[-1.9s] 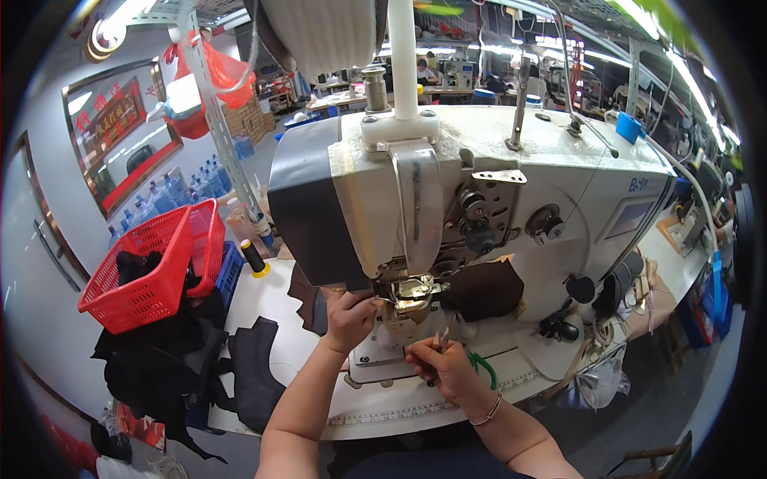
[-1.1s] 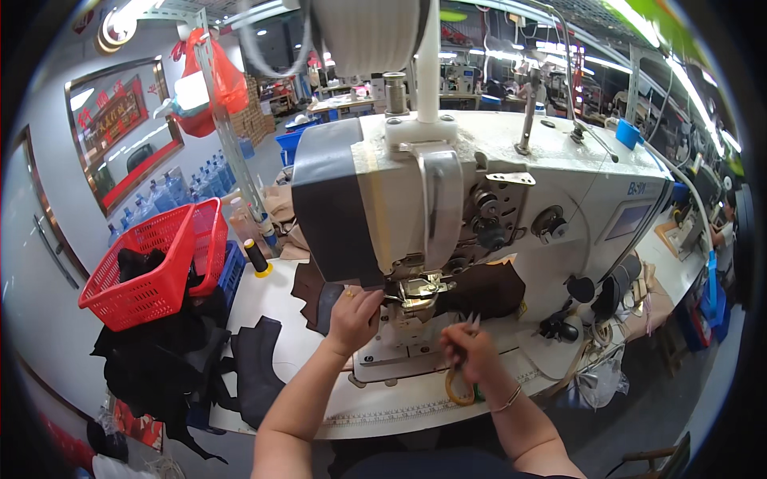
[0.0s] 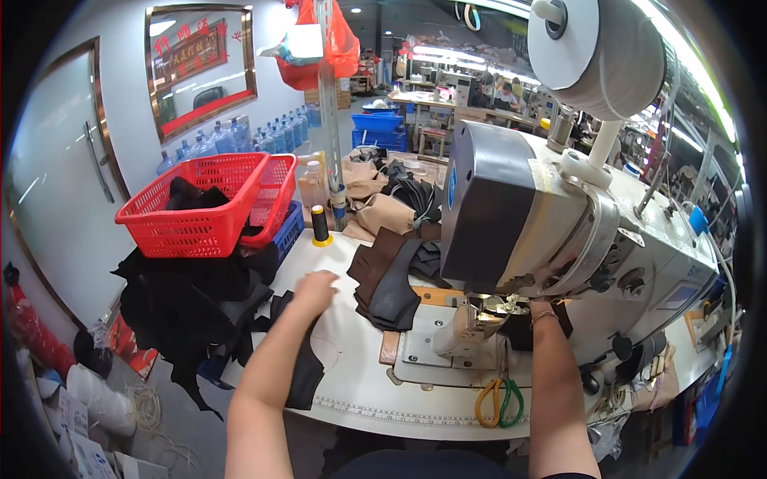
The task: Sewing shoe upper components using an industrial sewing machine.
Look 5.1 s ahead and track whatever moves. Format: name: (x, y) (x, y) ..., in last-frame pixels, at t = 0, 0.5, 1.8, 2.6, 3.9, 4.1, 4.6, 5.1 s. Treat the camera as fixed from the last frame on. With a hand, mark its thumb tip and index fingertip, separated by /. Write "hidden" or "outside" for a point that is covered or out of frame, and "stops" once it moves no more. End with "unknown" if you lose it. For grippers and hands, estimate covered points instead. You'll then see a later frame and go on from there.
black curved leather piece: (302, 365) (298, 348) (407, 374) (412, 384) (444, 361) stops
brown fabric piece: (520, 331) (520, 331) (521, 325) (443, 365) (401, 348) (399, 348) (398, 349) (401, 356)
left hand: (337, 295)/(338, 283) (305, 308)/(302, 292) (406, 348)/(411, 341) (419, 358)/(413, 357) (456, 305)/(458, 302) (450, 303)/(454, 297) (446, 304)/(450, 298) (452, 313)/(449, 306)
right hand: (518, 277)/(526, 267) (516, 295)/(525, 286) (533, 297)/(541, 297) (444, 364)/(434, 357) (469, 334)/(464, 339) (469, 330)/(466, 335) (470, 331)/(467, 337) (461, 359)/(469, 353)

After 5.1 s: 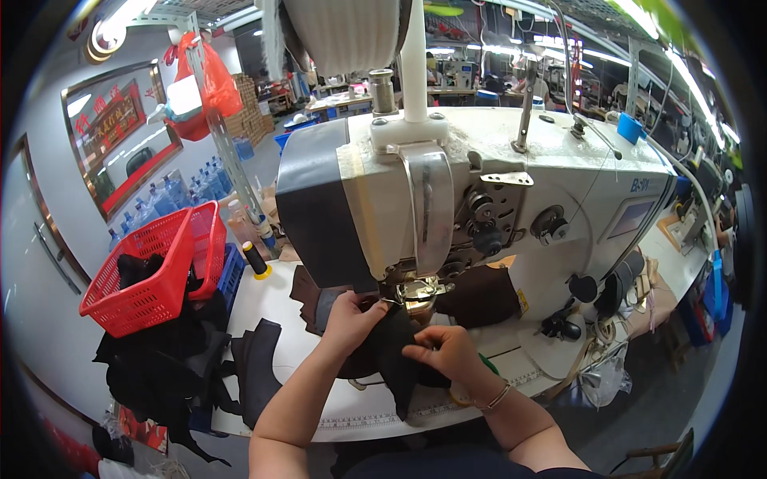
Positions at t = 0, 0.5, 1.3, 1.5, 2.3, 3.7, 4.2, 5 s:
black curved leather piece: (394, 357) (401, 362) (405, 373) (406, 373) (408, 378) (413, 385) (410, 370) (395, 349)
brown fabric piece: (361, 360) (370, 360) (365, 362) (366, 362) (364, 362) (360, 371) (359, 357) (358, 344)
left hand: (386, 308)/(383, 302) (384, 396)/(391, 381) (410, 399)/(400, 376) (405, 392)/(397, 373) (399, 389)/(389, 364) (400, 398)/(385, 363) (396, 373)/(375, 325) (370, 317)/(377, 302)
right hand: (407, 350)/(416, 342) (412, 367)/(417, 362) (449, 390)/(459, 391) (453, 388)/(457, 389) (462, 392)/(463, 391) (470, 402)/(475, 399) (463, 385)/(467, 382) (433, 350)/(433, 348)

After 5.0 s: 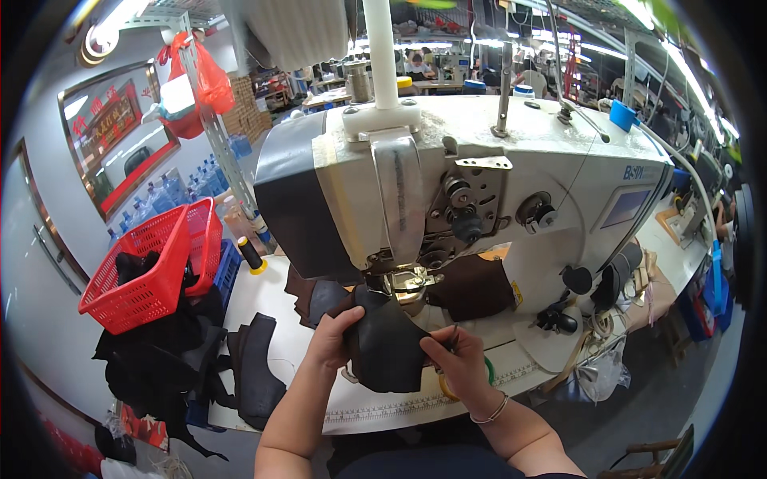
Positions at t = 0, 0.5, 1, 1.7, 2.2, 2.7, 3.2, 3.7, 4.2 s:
small metal thread snips: (453, 341) (435, 333) (427, 326) (422, 317) (420, 317) (424, 319) (445, 327) (459, 351) (458, 355)
black curved leather piece: (386, 342) (382, 330) (366, 310) (364, 302) (357, 297) (356, 294) (353, 289) hidden hidden
left hand: (360, 310)/(368, 296) (390, 355)/(365, 306) (374, 342)/(388, 330) (376, 329)/(389, 316) (372, 318)/(387, 311) (372, 317)/(388, 311) (375, 309)/(388, 305) (369, 304)/(378, 301) (369, 303)/(378, 301)
right hand: (423, 343)/(424, 342) (409, 330)/(405, 331) (401, 324)/(399, 329) (398, 312)/(395, 320) (397, 313)/(393, 318) (407, 311)/(398, 318) (427, 325)/(418, 331) (445, 338)/(437, 342) (440, 345)/(432, 349)

